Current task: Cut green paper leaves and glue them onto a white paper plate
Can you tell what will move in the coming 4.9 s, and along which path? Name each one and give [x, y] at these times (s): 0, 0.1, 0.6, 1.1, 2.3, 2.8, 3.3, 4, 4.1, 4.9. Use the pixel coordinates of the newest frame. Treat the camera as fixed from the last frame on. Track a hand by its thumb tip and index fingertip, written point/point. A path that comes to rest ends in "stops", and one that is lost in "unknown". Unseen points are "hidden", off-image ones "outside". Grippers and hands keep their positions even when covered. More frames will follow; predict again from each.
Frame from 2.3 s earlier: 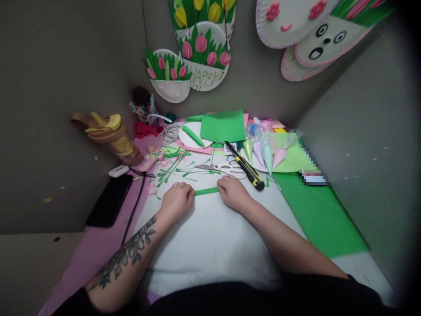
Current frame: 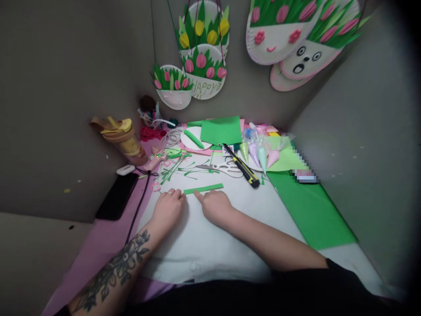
folded green paper strip: [203, 189] [203, 190] [206, 189] [226, 149] [214, 133] [214, 131] [212, 134] [212, 153] [211, 157] [210, 185]
left hand: [180, 202]/[182, 200] [180, 201]/[181, 202] [187, 193]/[188, 191] [207, 157]/[203, 160] [193, 135]/[190, 130] [191, 135]/[188, 131] [190, 135]/[187, 132] [207, 153]/[204, 162] [206, 157]/[202, 166] [202, 186]/[206, 187]
right hand: [206, 203]/[196, 192] [217, 201]/[207, 189] [228, 185]/[222, 182] [215, 156]/[217, 162] [241, 125]/[239, 137] [237, 132]/[243, 128] [232, 138]/[236, 132] [220, 151]/[217, 153] [219, 156]/[216, 158] [215, 183]/[213, 186]

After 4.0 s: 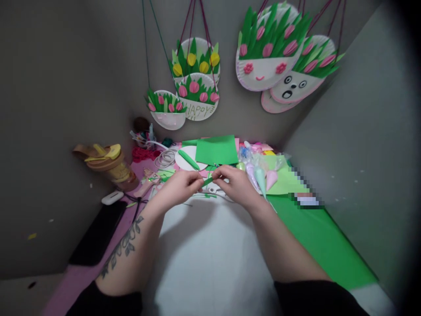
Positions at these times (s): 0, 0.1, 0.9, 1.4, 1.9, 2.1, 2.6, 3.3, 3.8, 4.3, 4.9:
folded green paper strip: [208, 181] [207, 184] [208, 212] [208, 213] [207, 213] [207, 213] [203, 214] [196, 216] stops
left hand: [203, 181]/[200, 191] [202, 185]/[198, 194] [199, 214]/[203, 215] [202, 212]/[203, 215] [202, 212]/[203, 217] [202, 213]/[203, 216] [194, 214]/[192, 219] [172, 220]/[169, 215] [179, 220]/[176, 217] [183, 220]/[179, 219] [177, 221]/[172, 217]
right hand: [216, 178]/[213, 180] [216, 182]/[213, 186] [213, 210]/[211, 213] [212, 211]/[209, 214] [212, 211]/[211, 216] [211, 211]/[211, 216] [214, 212]/[207, 213] [225, 213]/[217, 216] [213, 218]/[203, 213] [205, 227]/[196, 218] [222, 211]/[220, 214]

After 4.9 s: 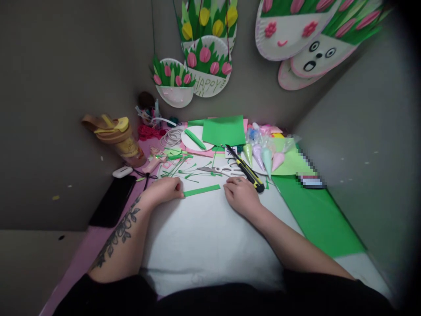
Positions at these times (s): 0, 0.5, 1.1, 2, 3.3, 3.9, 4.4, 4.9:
folded green paper strip: [201, 190] [208, 177] [220, 172] [218, 172] [211, 174] [210, 173] [205, 168] [196, 169]
left hand: [183, 195]/[178, 191] [191, 181]/[189, 184] [213, 190]/[207, 185] [200, 178]/[197, 176] [196, 174]/[195, 177] [195, 174]/[194, 171] [201, 178]/[194, 169] [202, 179]/[199, 185]
right hand: [227, 187]/[224, 190] [224, 179]/[223, 175] [214, 180]/[220, 186] [238, 166]/[241, 170] [228, 174]/[225, 172] [225, 179]/[223, 176] [219, 181]/[221, 182] [237, 172]/[229, 168]

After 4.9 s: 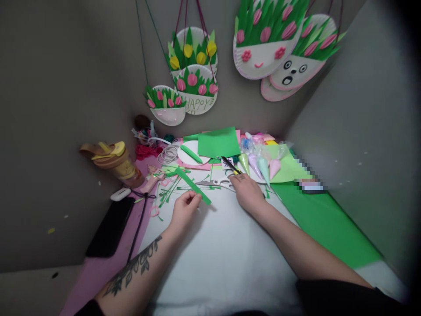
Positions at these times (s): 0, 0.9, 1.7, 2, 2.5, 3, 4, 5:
folded green paper strip: [194, 186] [181, 177] [180, 149] [180, 148] [179, 147] [183, 148] [185, 145] [194, 147]
white-handled scissors: [218, 183] [234, 190] [243, 154] [212, 159] [201, 175] [202, 177] [205, 181] [204, 181]
black and yellow utility knife: [236, 171] [251, 192] [241, 184] stops
left hand: [201, 195]/[198, 202] [192, 183]/[189, 193] [193, 157]/[189, 166] [190, 155]/[188, 166] [191, 157]/[189, 164] [194, 161]/[193, 165] [198, 161]/[192, 161] [203, 168]/[200, 165]
right hand: [235, 184]/[228, 181] [238, 186]/[234, 183] [238, 173]/[235, 174] [237, 190]/[225, 192] [219, 203]/[216, 201] unknown

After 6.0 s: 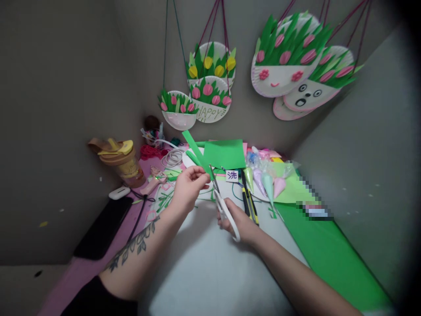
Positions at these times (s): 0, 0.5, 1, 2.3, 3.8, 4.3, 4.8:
folded green paper strip: [198, 155] [192, 157] [190, 162] [191, 162] [193, 163] [196, 161] [198, 161]

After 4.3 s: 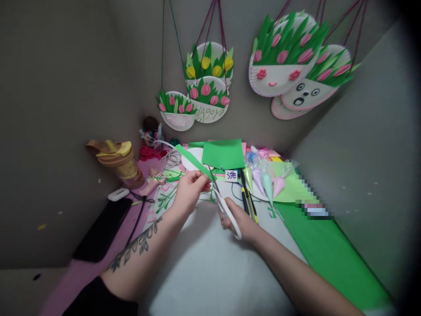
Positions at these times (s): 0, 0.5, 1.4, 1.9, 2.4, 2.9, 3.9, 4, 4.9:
folded green paper strip: [195, 162] [196, 161] [201, 163] [201, 162] [199, 163] [204, 166] [202, 168] [202, 168] [207, 171]

